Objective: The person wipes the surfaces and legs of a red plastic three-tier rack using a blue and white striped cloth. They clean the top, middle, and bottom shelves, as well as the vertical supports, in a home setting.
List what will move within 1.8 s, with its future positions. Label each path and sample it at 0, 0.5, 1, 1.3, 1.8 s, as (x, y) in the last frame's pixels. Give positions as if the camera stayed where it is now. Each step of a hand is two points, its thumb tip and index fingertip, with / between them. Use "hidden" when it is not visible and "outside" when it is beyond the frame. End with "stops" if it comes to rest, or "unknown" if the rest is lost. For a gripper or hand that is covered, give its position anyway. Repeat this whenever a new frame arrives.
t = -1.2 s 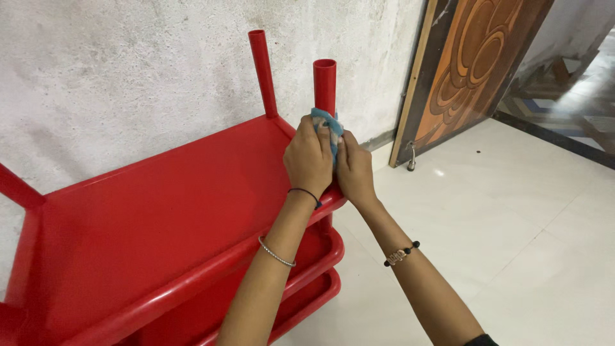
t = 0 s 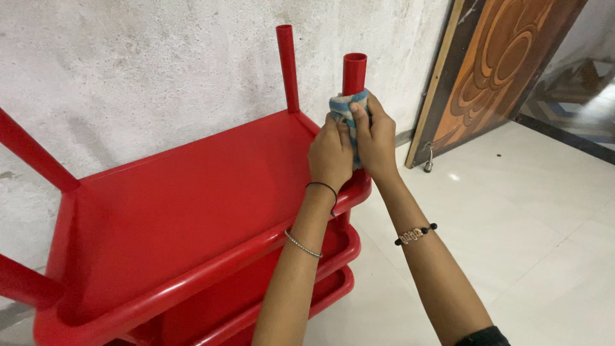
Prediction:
blue and white striped cloth: (348, 115) (349, 156) (307, 166) (287, 136) (250, 119)
left hand: (343, 120)/(343, 120) (340, 150)/(336, 141) (281, 155)/(274, 136) (280, 156)/(272, 135) (278, 162)/(261, 140)
right hand: (354, 102)/(351, 94) (356, 142)/(358, 143) (315, 177)/(313, 164) (294, 156)/(291, 142) (266, 132)/(261, 113)

